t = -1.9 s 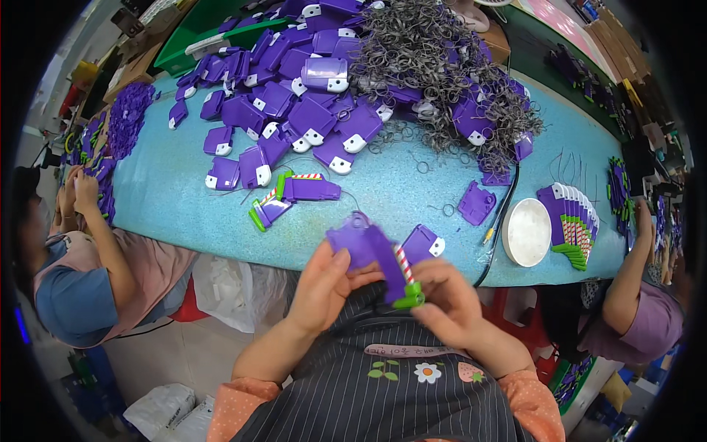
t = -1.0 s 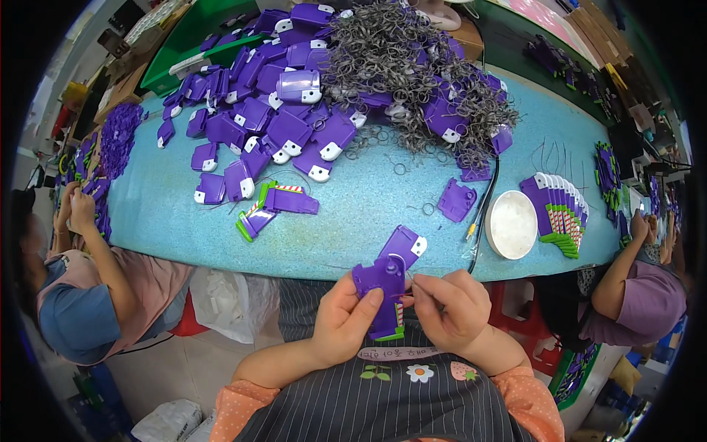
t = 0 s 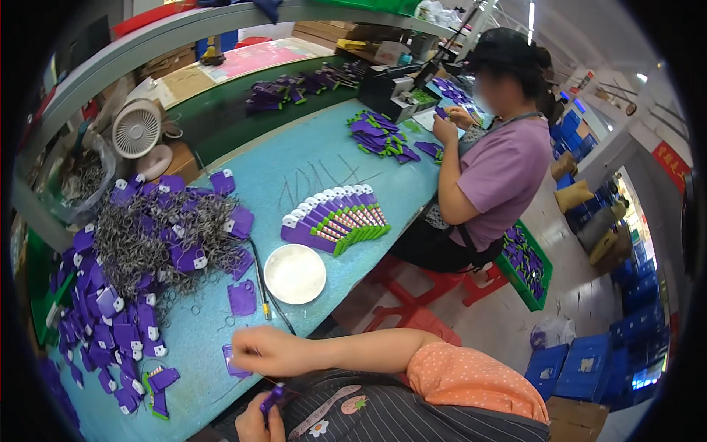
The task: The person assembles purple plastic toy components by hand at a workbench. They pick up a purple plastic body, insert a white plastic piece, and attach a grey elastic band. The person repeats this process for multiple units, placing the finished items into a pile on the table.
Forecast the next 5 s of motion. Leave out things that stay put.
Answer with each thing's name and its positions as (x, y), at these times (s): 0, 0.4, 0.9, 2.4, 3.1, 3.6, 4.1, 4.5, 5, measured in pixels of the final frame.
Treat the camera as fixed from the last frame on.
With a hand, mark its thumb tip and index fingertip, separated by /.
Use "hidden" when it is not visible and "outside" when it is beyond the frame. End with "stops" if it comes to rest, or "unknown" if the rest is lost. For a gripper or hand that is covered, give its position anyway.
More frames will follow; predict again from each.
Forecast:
purple plastic base plate: (272, 400) (223, 393) (223, 394) (251, 383) (286, 401) (262, 404) (268, 409) (259, 407) hidden
purple wing with green tip and stripes: (265, 408) (261, 408) (257, 407) (277, 407) (285, 420) (290, 429) (299, 429) (283, 427) (279, 405)
purple cover with white corner: (235, 360) (235, 360) (235, 360) (235, 360) (235, 360) (260, 371) (270, 404) (262, 403) (257, 396)
small grey wire spring: (230, 322) (230, 322) hidden (273, 312) (281, 391) (257, 391) hidden hidden hidden
left hand: (274, 409)/(268, 392) (234, 401)/(224, 393) (234, 403)/(220, 385) (259, 397)/(252, 374) (293, 413)/(294, 396) (276, 419)/(263, 394) (283, 418)/(272, 394) (265, 415)/(263, 401) (254, 403)/(247, 391)
right hand: (235, 361)/(243, 354) (233, 393)/(229, 379) (235, 391)/(228, 383) (284, 323)/(289, 321) (282, 387)/(284, 376) (265, 367)/(257, 355) (272, 398)/(255, 386) (265, 395)/(263, 382) (275, 393)/(267, 374)

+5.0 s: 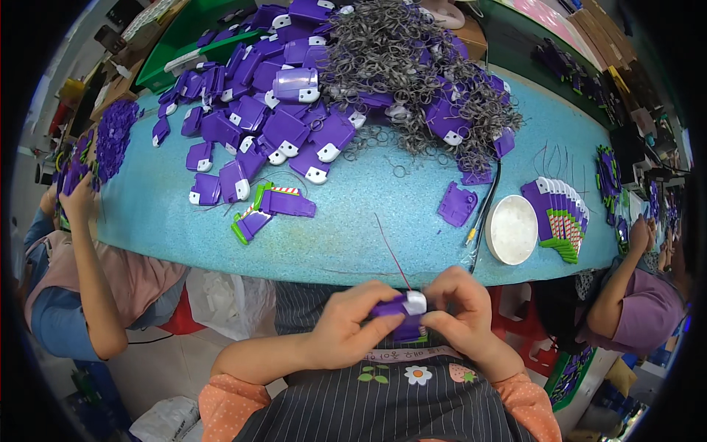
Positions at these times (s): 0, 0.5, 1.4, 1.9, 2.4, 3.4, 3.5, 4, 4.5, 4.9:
purple wing with green tip and stripes: (409, 331) (404, 311) (547, 220) (551, 226) stops
purple cover with white corner: (400, 308) (377, 289) (536, 192) stops
purple cover with white corner: (334, 136) (334, 136) (333, 139) (425, 288) (388, 273) (384, 231) stops
purple plastic base plate: hidden hidden hidden (410, 285) (353, 258) (352, 258) (354, 264) (387, 321) (360, 284) (370, 291)
purple wing with green tip and stripes: (285, 203) (285, 203) (285, 203) (285, 203) (285, 203) (356, 296) (357, 305) (369, 353) (375, 320) (373, 317)
left hand: (391, 313)/(395, 296) (374, 293)/(379, 277) (327, 161)/(325, 143) (393, 303)/(402, 283) (335, 273)/(335, 251) (360, 267)/(365, 250) (361, 268)/(363, 255) (385, 327)/(398, 318) (356, 294)/(369, 276) (375, 301)/(382, 284)
right hand: (417, 318)/(427, 295) (406, 321)/(409, 312) (543, 205)/(555, 199) (430, 324)/(432, 250) (386, 290)/(395, 234) (361, 278)/(377, 254) (368, 284)/(392, 261) (409, 252)/(390, 246) (398, 289)/(398, 276) (397, 281)/(403, 275)

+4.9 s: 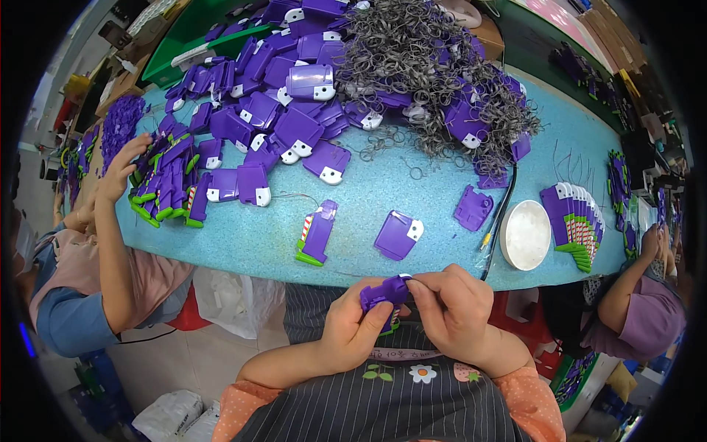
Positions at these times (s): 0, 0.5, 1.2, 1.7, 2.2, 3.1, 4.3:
purple plastic base plate: (384, 295) (389, 300) (385, 287) (374, 283) (401, 302) (430, 312) (378, 288)
purple wing with green tip and stripes: (388, 322) (388, 335) (386, 321) (376, 323) (398, 338) (415, 343) (395, 327)
small grey wire spring: (415, 173) (415, 173) (415, 173) (422, 171) (525, 242) (448, 305) (390, 275)
left hand: (389, 306)/(396, 288) (387, 313)/(397, 290) (386, 304)/(391, 281) (373, 300)/(383, 274) (397, 317)/(409, 292) (421, 328)/(435, 304) (384, 311)/(385, 275)
right hand: (413, 287)/(419, 280) (434, 213)/(446, 198) (410, 292)/(403, 286) (429, 185)/(434, 177) (532, 245)/(541, 250) (458, 307)/(465, 295) (391, 292)/(389, 289)

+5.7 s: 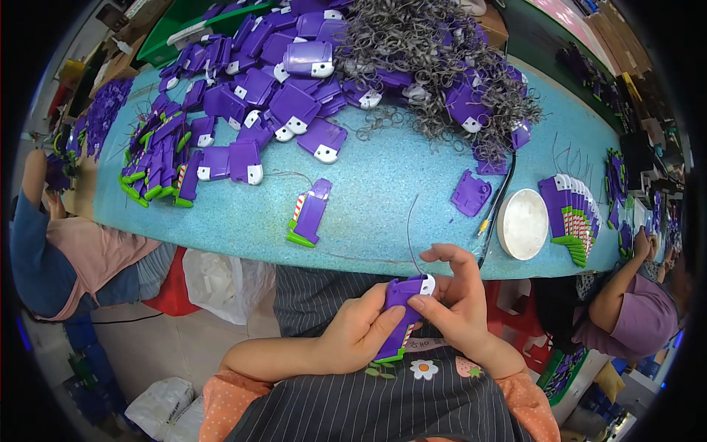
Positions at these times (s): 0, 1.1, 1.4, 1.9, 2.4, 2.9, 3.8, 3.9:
purple cover with white corner: (410, 298) (377, 275) (372, 280) (397, 286) (496, 278) (549, 190) (556, 190) (556, 190)
purple wing with green tip and stripes: (392, 341) (405, 303) (411, 307) (423, 308) (489, 306) (557, 224) (564, 223) (564, 223)
purple cover with white corner: (323, 140) (323, 140) (323, 140) (323, 140) (323, 140) (305, 122) (400, 234) (397, 226)
purple plastic base plate: hidden hidden hidden hidden hidden (305, 128) (311, 241) (291, 240)
left hand: (402, 311)/(410, 293) (376, 283)/(381, 266) (371, 287)/(376, 269) (398, 289)/(394, 280) (412, 277)/(395, 206) (289, 150)/(286, 131) (308, 254)/(312, 229) (287, 247)/(294, 225)
right hand: (418, 296)/(425, 259) (412, 314)/(414, 305) (421, 319)/(425, 313) (415, 303)/(415, 296) (498, 288)/(505, 265) (554, 202)/(572, 197) (383, 276)/(400, 219) (377, 268)/(393, 210)

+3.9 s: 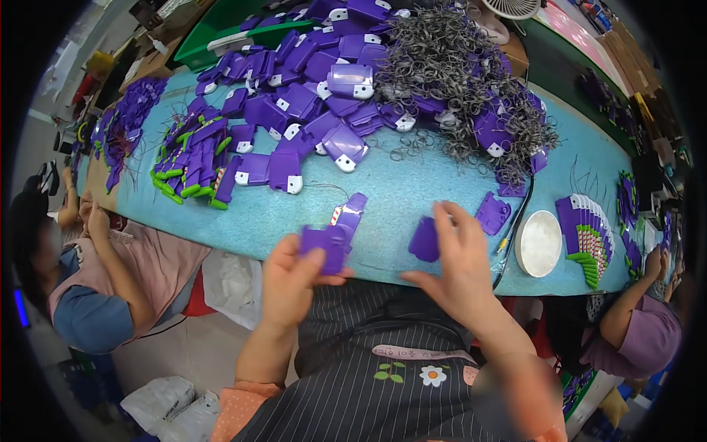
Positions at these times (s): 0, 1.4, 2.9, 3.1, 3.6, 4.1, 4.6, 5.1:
purple wing with green tip and stripes: (349, 215) (399, 315) (409, 333) (411, 339) (407, 336) (409, 327) (405, 336) (407, 340)
purple plastic base plate: (324, 249) (390, 275) (406, 298) (408, 300) (407, 298) (407, 297) (404, 299) (405, 304)
left hand: (320, 255)/(327, 235) (388, 289)/(402, 270) (406, 313)/(416, 296) (408, 315)/(421, 297) (406, 311)/(417, 294) (406, 311)/(414, 291) (403, 312)/(417, 292) (404, 318)/(415, 299)
right hand: (404, 279)/(423, 224) (434, 284)/(437, 269) (438, 289)/(443, 283) (439, 291)/(445, 286) (435, 290)/(443, 285) (430, 289)/(441, 281) (430, 294)/(442, 289) (434, 295)/(443, 295)

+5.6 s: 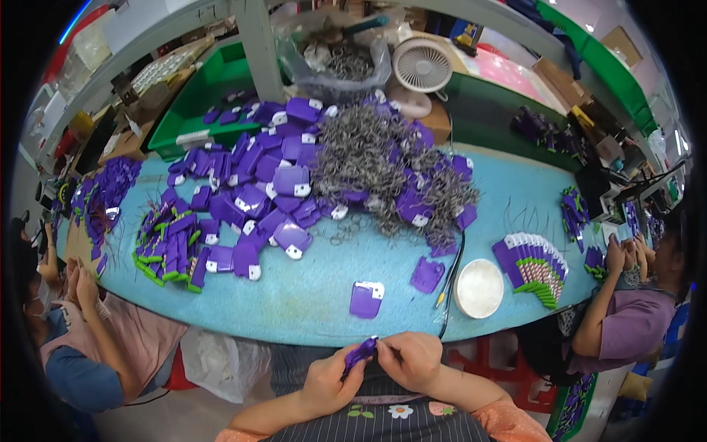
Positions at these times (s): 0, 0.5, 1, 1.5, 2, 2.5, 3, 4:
purple plastic base plate: (360, 354) (364, 360) (369, 362) (365, 360) (369, 364) (374, 363) (370, 360) (369, 360)
left hand: (362, 364)/(362, 344) (367, 371)/(368, 351) (369, 373)/(369, 353) (366, 371)/(369, 352) (370, 374)/(380, 361) (375, 375)/(376, 352) (370, 373)/(373, 353) (369, 373)/(378, 359)
right hand: (379, 346)/(386, 346) (384, 352)/(392, 353) (385, 351)/(391, 352) (383, 350)/(388, 347) (390, 354)/(397, 354) stops

